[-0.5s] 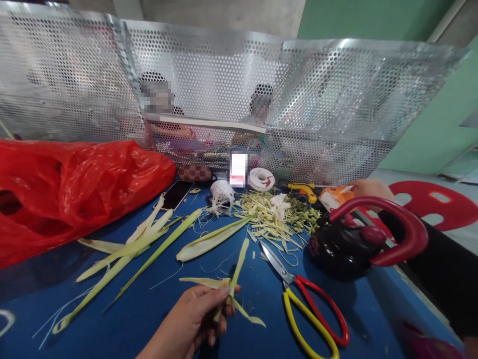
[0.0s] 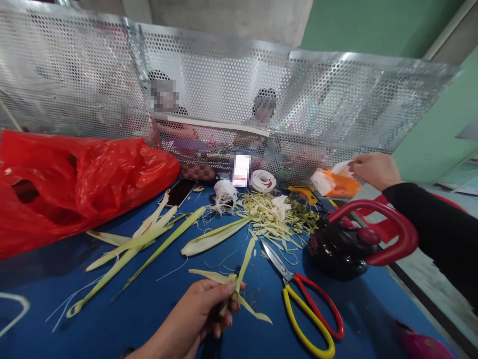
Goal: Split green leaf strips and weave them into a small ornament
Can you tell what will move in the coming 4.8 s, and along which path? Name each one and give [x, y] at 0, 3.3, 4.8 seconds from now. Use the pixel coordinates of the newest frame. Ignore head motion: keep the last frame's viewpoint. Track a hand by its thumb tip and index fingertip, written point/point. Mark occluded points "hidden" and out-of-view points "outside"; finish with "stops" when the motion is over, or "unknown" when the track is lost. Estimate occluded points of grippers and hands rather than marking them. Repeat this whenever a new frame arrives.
woven green leaf strips: [235, 289] [239, 297] [230, 277]
orange tissue pack: [336, 183] [297, 200] [297, 200]
white tissue sheet: [343, 167] hidden [277, 210]
left hand: [238, 279]/[243, 292] [241, 285]/[248, 302] [228, 274]/[237, 275]

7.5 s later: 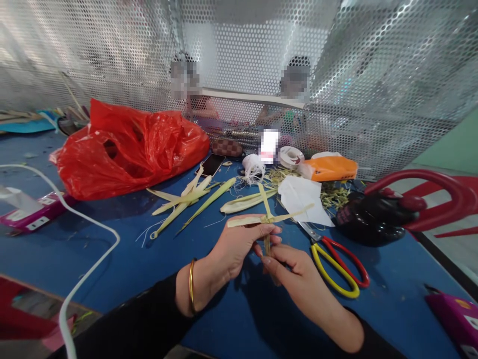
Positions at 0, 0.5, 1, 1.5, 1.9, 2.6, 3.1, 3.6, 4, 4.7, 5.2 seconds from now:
woven green leaf strips: [268, 221] [264, 219] [270, 227] [272, 229] [267, 230] [270, 229] [280, 251] [276, 241] [279, 245] [271, 221] [279, 231]
left hand: [274, 226]/[277, 230] [270, 223]/[265, 219] [278, 226]/[270, 225] [283, 228]/[279, 232] [280, 228]/[273, 237] [279, 225]/[278, 231] [291, 265]/[281, 277] [283, 229]/[288, 247] [289, 241]/[287, 257] [281, 222]/[280, 218] [285, 229]/[284, 229]
right hand: [264, 256]/[271, 280] [260, 258]/[267, 279] [264, 246]/[264, 267] [287, 227]/[285, 234] [287, 231]/[288, 247] [302, 226]/[297, 228] [280, 240]/[287, 255] [316, 219]/[310, 224] [282, 229]/[285, 245] [272, 239]/[264, 243] [272, 244]/[268, 262]

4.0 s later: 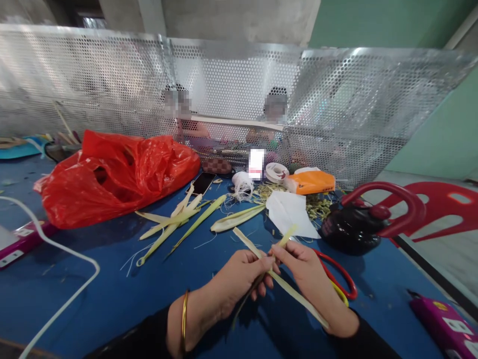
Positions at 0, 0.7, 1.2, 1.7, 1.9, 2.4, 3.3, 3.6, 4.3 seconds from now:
woven green leaf strips: [268, 262] [259, 238] [267, 247] [261, 244] [263, 248] [256, 244] [269, 265] [271, 274] [276, 279]
left hand: [277, 257]/[277, 274] [267, 239]/[267, 234] [272, 245]/[272, 245] [261, 233]/[270, 245] [271, 243]/[272, 258] [263, 240]/[265, 245] [279, 263]/[276, 270] [281, 262]/[275, 281] [286, 280]/[282, 291]
right hand: [270, 245]/[274, 261] [260, 257]/[254, 261] [259, 262]/[258, 281] [273, 245]/[275, 268] [273, 247]/[277, 269] [299, 235]/[284, 254] [275, 241]/[275, 252] [292, 236]/[293, 225] [273, 253]/[269, 259]

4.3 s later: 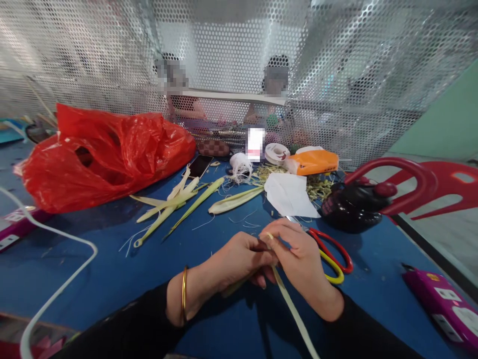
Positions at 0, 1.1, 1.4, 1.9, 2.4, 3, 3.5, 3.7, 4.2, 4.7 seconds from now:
woven green leaf strips: [272, 257] [256, 228] [256, 224] [260, 226] [257, 223] [254, 229] [265, 243] [267, 247] [272, 261] [272, 257]
left hand: [282, 258]/[278, 268] [262, 218]/[265, 227] [262, 216]/[263, 224] [269, 227]/[269, 227] [265, 221]/[263, 225] [268, 225]/[259, 236] [276, 238]/[274, 250] [277, 246]/[273, 257] [281, 254]/[282, 268] [279, 266]/[267, 276]
right hand: [269, 232]/[265, 238] [275, 218]/[270, 224] [248, 244]/[244, 252] [253, 243]/[256, 263] [262, 231]/[265, 249] [274, 222]/[276, 234] [269, 225]/[274, 238] [271, 225]/[276, 239] [264, 235]/[270, 246] [266, 235]/[278, 251]

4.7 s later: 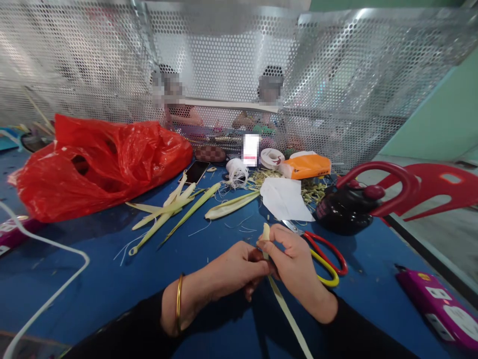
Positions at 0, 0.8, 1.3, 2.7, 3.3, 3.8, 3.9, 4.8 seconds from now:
woven green leaf strips: [267, 261] [255, 236] [261, 249] [259, 236] [267, 225] [260, 239] [261, 240] [253, 227]
left hand: [275, 270]/[263, 281] [263, 227]/[266, 235] [269, 246]/[272, 255] [263, 229]/[270, 234] [232, 203]/[239, 209] [264, 237]/[266, 236] [264, 235]/[266, 238] [257, 230]/[260, 228]
right hand: [262, 239]/[274, 256] [270, 238]/[278, 255] [280, 225]/[283, 233] [266, 233]/[265, 231] [279, 227]/[275, 230] [273, 235]/[265, 241] [274, 234]/[265, 235] [272, 233]/[267, 224]

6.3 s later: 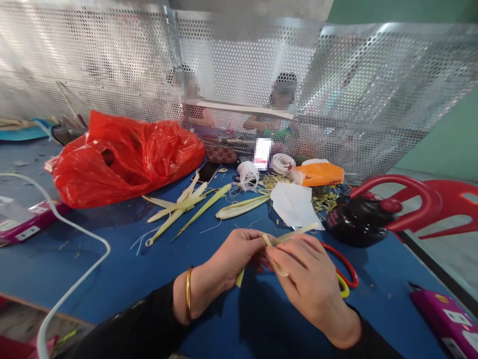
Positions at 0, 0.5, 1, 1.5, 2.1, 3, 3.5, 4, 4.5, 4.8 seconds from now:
woven green leaf strips: [269, 242] [267, 236] [274, 247] [266, 236] [272, 242] [262, 230] [268, 244] [268, 245] [275, 241] [274, 241]
left hand: [275, 244]/[280, 249] [268, 230]/[275, 232] [275, 252]/[281, 262] [272, 235]/[276, 235] [277, 239]/[285, 238] [266, 225]/[265, 224] [282, 248]/[278, 250] [287, 244]/[277, 246] [282, 242]/[281, 247] [282, 249]/[280, 249]
right hand: [277, 254]/[267, 252] [281, 250]/[274, 249] [284, 248]/[282, 253] [264, 263]/[259, 250] [265, 257]/[258, 257] [278, 245]/[273, 240] [281, 253]/[269, 245] [275, 258]/[265, 265] [285, 239]/[286, 245] [281, 241]/[285, 249]

